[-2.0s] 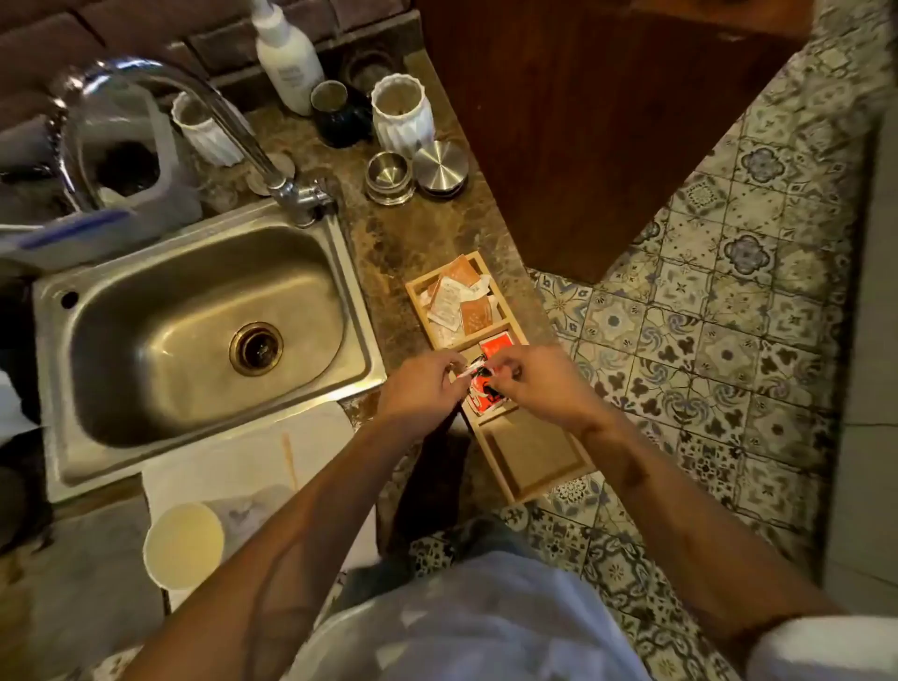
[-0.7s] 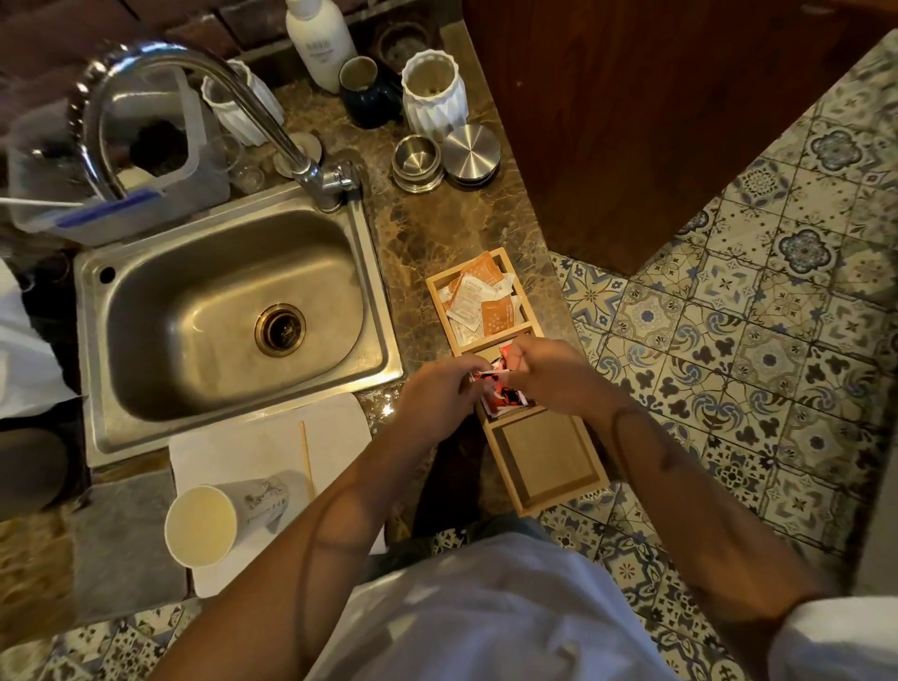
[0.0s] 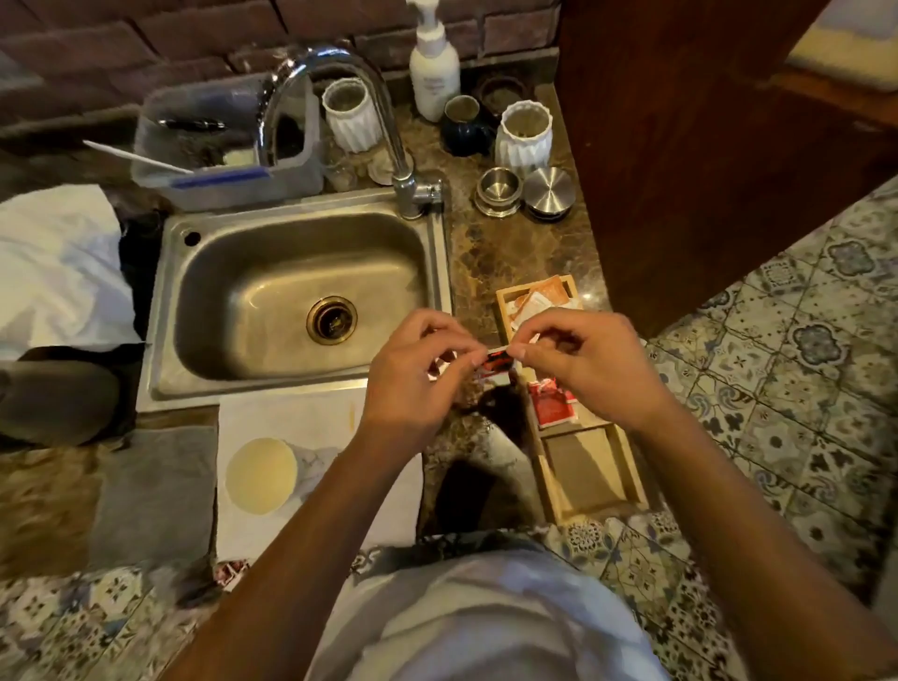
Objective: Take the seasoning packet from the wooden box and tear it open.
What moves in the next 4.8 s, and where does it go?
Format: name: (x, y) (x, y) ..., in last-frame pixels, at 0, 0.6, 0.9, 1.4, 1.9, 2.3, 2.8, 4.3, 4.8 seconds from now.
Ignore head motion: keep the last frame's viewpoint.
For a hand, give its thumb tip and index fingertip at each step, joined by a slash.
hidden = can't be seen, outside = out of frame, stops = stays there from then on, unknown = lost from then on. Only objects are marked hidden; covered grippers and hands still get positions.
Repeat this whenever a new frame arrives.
red and black seasoning packet: (491, 362) (278, 440) (203, 479) (59, 522) (70, 514) (68, 556) (39, 567) (18, 572) (116, 548)
left hand: (478, 353)/(481, 349) (253, 408)/(260, 409) (176, 436)/(180, 438) (34, 465)/(53, 477) (31, 491)/(37, 501) (19, 493)/(57, 510) (5, 522)/(46, 512) (29, 568)/(53, 536) (112, 521)/(127, 522)
right hand: (511, 350)/(514, 345) (273, 419)/(281, 419) (194, 452)/(205, 456) (51, 504)/(79, 500) (69, 491)/(108, 483) (64, 522)/(94, 524) (31, 537)/(54, 532) (33, 563)/(48, 543) (143, 516)/(144, 506)

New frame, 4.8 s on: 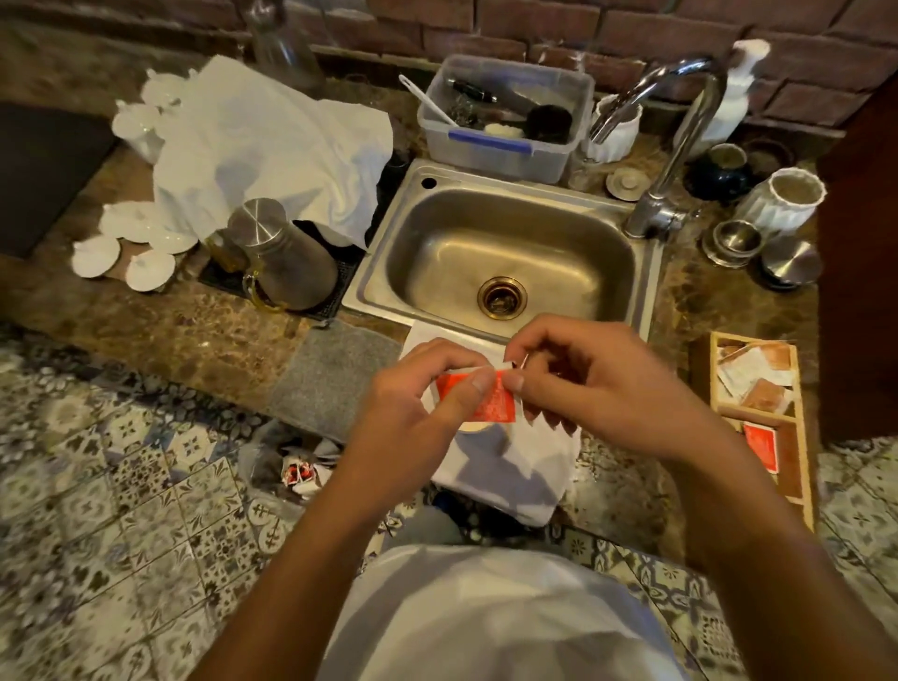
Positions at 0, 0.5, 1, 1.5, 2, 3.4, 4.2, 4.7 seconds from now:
red and black seasoning packet: (478, 396) (476, 394) (464, 397) (465, 393) (469, 386) (458, 389) (455, 398) (462, 393)
left hand: (487, 373)/(496, 379) (480, 364)/(492, 367) (465, 371)/(478, 377) (465, 362)/(477, 372) (460, 355)/(482, 366) (474, 367)/(483, 381) (471, 377)/(484, 389) (481, 381)/(494, 392)
right hand: (510, 380)/(509, 373) (500, 366)/(499, 371) (482, 371)/(488, 385) (479, 361)/(483, 375) (482, 352)/(485, 364) (486, 370)/(492, 388) (480, 392)/(480, 402) (491, 395)/(494, 402)

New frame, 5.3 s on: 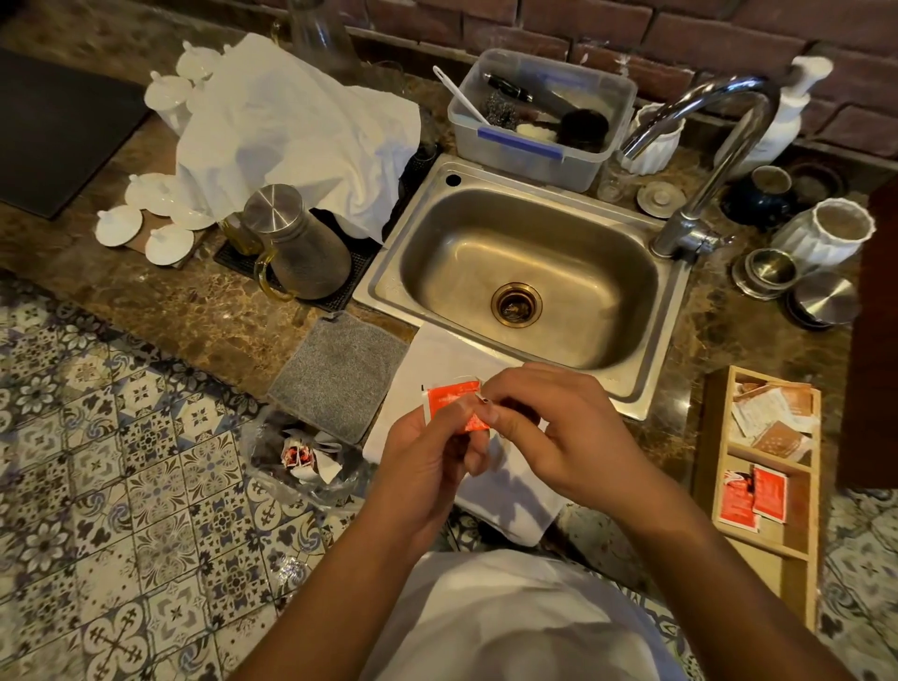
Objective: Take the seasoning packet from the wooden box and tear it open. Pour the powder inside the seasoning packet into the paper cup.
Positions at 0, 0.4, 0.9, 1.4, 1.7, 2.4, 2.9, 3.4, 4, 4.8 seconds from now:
red and black seasoning packet: (455, 404) (455, 398) (461, 397) (458, 400) (453, 394) (450, 394) (434, 394) (429, 391) (449, 390) (458, 392)
thin red and white packet strip: hidden hidden hidden hidden hidden (487, 387) (481, 383) (494, 373) (605, 378) (620, 461)
left hand: (480, 397)/(486, 409) (479, 393)/(489, 409) (478, 402)/(484, 439) (481, 406)/(480, 448) (477, 402)/(475, 420) (472, 402)/(476, 423) (459, 396)/(469, 410) (444, 388)/(458, 411) (456, 389)/(470, 421) (467, 395)/(483, 423)
right hand: (482, 402)/(478, 406) (486, 400)/(491, 404) (493, 411)/(489, 422) (485, 414)/(496, 428) (483, 407)/(485, 410) (483, 406)/(497, 414) (476, 395)/(482, 412) (490, 379)/(489, 405) (592, 390)/(583, 410) (611, 470)/(610, 495)

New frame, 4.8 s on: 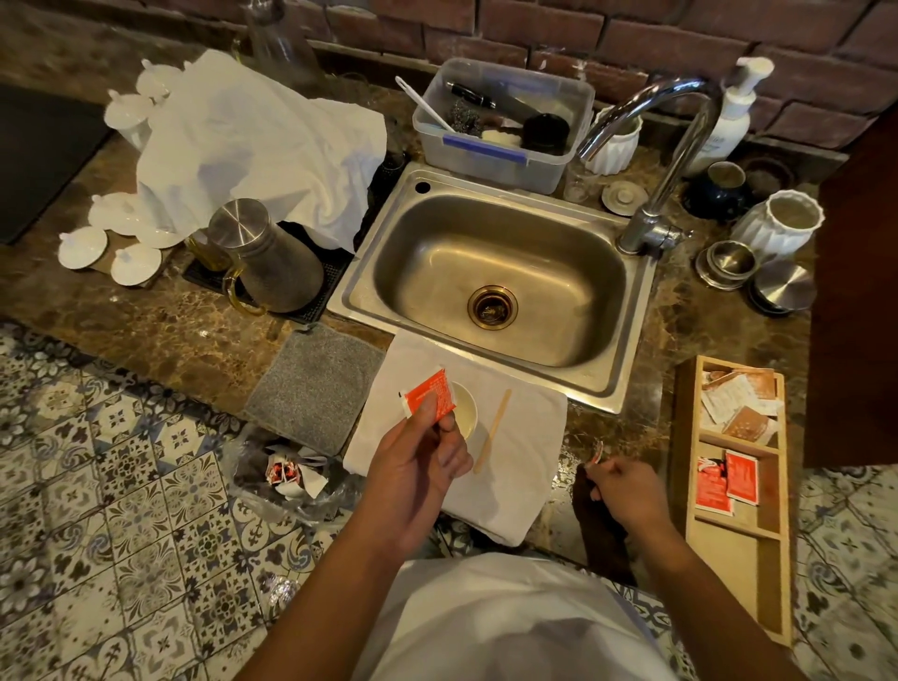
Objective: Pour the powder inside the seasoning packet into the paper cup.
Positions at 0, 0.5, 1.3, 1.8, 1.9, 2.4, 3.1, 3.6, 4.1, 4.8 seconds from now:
red and black seasoning packet: (428, 396) (426, 400) (480, 435) (473, 432) (477, 418) (466, 430) (457, 436) (453, 439) stops
left hand: (437, 399)/(454, 425) (434, 403)/(451, 430) (477, 425)/(454, 479) (453, 417)/(480, 454) (440, 410)/(472, 428) (451, 431)/(455, 452) (447, 433)/(438, 480) (440, 435)/(435, 481) stops
right hand: (590, 464)/(590, 489) (599, 446)/(588, 464) (497, 429)/(481, 401) (493, 425)/(493, 415) (497, 415)/(499, 411) (485, 414)/(482, 431) (463, 429)/(483, 463) (460, 433)/(481, 467) stops

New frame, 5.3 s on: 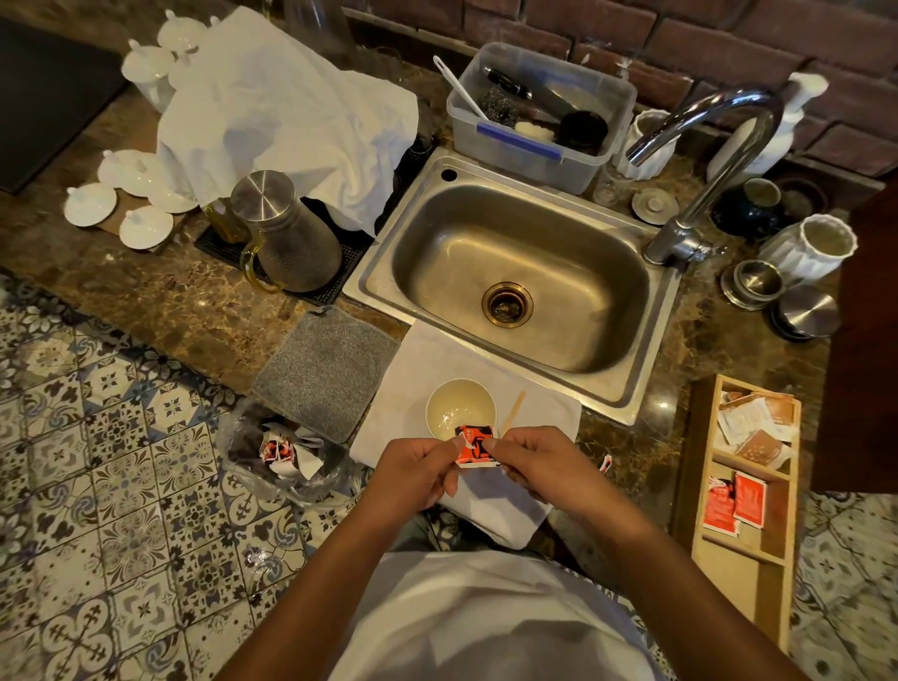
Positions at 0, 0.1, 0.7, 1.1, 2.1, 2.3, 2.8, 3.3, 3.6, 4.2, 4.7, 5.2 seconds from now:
red and black seasoning packet: (474, 445) (474, 445) (469, 447) (470, 447) (467, 444) (468, 444) (468, 446) (468, 447) (471, 450) (462, 448) (466, 442) (531, 444)
right hand: (484, 437)/(503, 470) (483, 438)/(502, 471) (480, 439)/(496, 471) (483, 436)/(498, 468) (475, 446)/(491, 469) (479, 447)/(493, 469) (481, 447)/(488, 470) (477, 437)/(484, 464) (478, 437)/(488, 461) (476, 433)/(491, 466) (481, 445)/(490, 468) (552, 456)/(551, 485)

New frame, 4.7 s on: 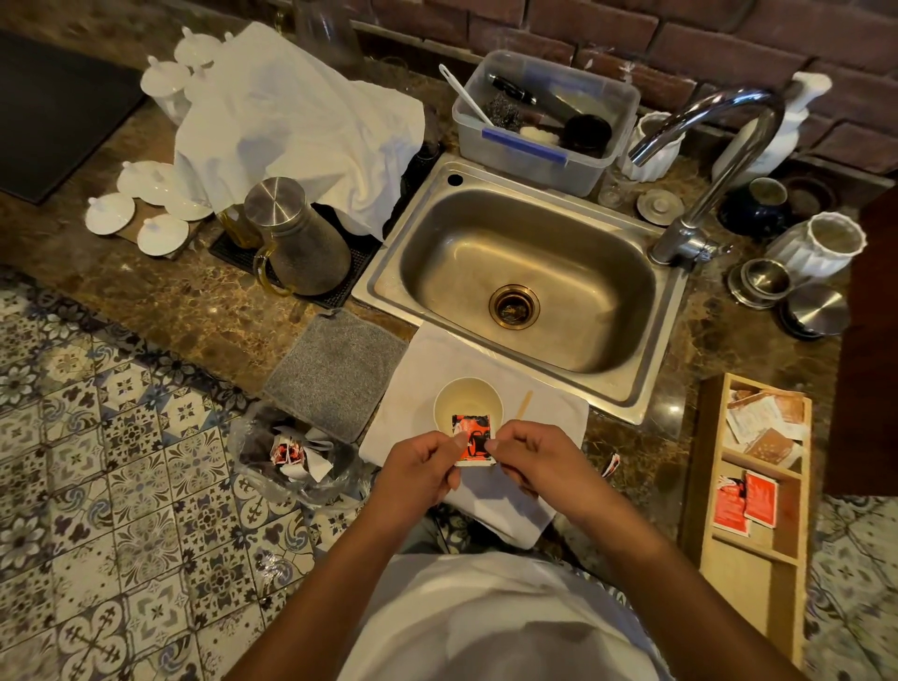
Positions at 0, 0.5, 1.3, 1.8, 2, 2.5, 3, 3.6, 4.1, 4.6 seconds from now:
red and black seasoning packet: (473, 438) (538, 441) (633, 481) (655, 513) (639, 505) (629, 504) stops
left hand: (467, 433)/(461, 469) (477, 444)/(474, 476) (575, 468)/(575, 503) (635, 502)/(618, 532) (621, 494)/(598, 519) (617, 492)/(597, 511) (616, 491)/(594, 501) (613, 494)/(586, 507) (618, 489)/(594, 504) (573, 473)/(569, 492)
right hand: (488, 442)/(497, 464) (558, 452)/(558, 481) (646, 495)/(642, 522) (655, 529)/(657, 565) (639, 519)/(638, 548) (625, 517)/(621, 547) (619, 517)/(621, 541) (620, 515)/(622, 538) (623, 517)/(624, 536) (616, 491)/(617, 502)

